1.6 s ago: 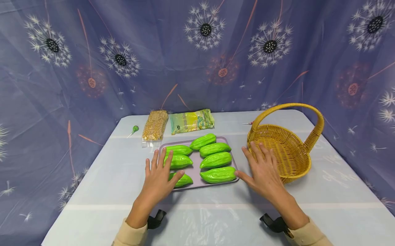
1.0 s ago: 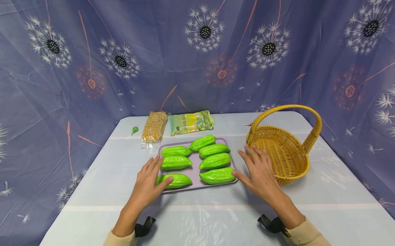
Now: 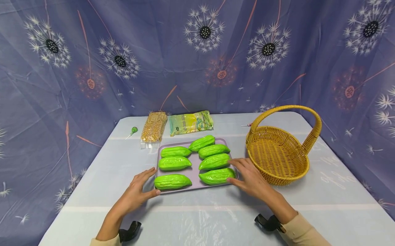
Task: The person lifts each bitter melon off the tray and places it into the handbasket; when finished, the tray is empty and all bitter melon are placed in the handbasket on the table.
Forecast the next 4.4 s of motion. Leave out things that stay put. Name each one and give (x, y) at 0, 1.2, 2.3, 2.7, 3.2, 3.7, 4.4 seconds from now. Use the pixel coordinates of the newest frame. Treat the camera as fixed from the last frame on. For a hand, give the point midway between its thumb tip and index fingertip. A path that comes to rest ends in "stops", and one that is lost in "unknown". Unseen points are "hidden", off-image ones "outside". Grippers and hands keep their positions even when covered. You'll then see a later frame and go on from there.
green bitter melon: (217, 176) (217, 177) (217, 177) (219, 176) (231, 168) (250, 158) (270, 149)
right hand: (228, 172) (224, 175) (222, 175) (225, 175) (236, 167) (255, 158) (277, 149)

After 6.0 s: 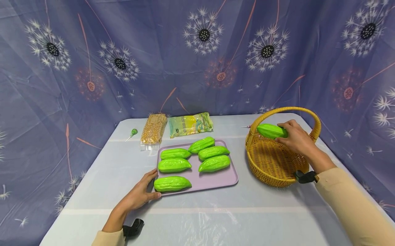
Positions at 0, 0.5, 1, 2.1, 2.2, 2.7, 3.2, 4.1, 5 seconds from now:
green bitter melon: (273, 131) (270, 133) (269, 138) (265, 142) stops
right hand: (279, 132) (275, 136) (274, 140) (271, 140) (271, 140) (271, 141) (273, 141) (273, 139) (272, 136)

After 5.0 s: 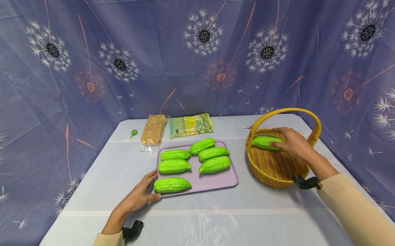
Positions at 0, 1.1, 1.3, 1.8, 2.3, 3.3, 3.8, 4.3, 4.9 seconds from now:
right hand: (272, 136) (245, 158) (235, 163) (224, 166) (220, 165) (218, 166) (218, 165) (218, 165) (224, 161)

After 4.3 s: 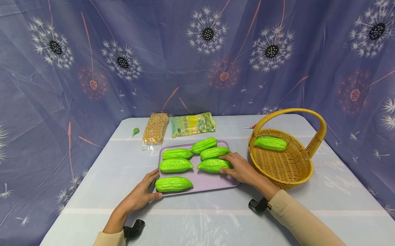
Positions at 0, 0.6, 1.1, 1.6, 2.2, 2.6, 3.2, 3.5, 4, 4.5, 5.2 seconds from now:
green bitter melon: (215, 165) (220, 161) (234, 157) (248, 153) (267, 150) (273, 151) (276, 143) (275, 142) (274, 142) (273, 143) (274, 152)
right hand: (220, 166) (226, 162) (241, 158) (258, 154) (275, 152) (283, 150) (284, 143) (282, 141) (283, 141) (283, 141) (282, 152)

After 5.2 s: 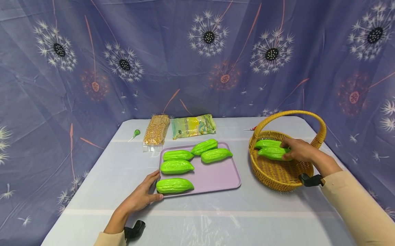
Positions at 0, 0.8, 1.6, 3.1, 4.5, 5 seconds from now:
right hand: (282, 153) (283, 156) (279, 156) (279, 155) (258, 162) (242, 169)

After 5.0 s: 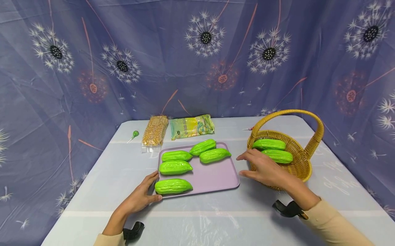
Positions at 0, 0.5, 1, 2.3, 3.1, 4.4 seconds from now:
green bitter melon: (215, 156) (215, 156) (215, 156) (213, 156) (212, 159) (235, 156)
right hand: (240, 168) (226, 171) (221, 163) (216, 155) (215, 159) (240, 156)

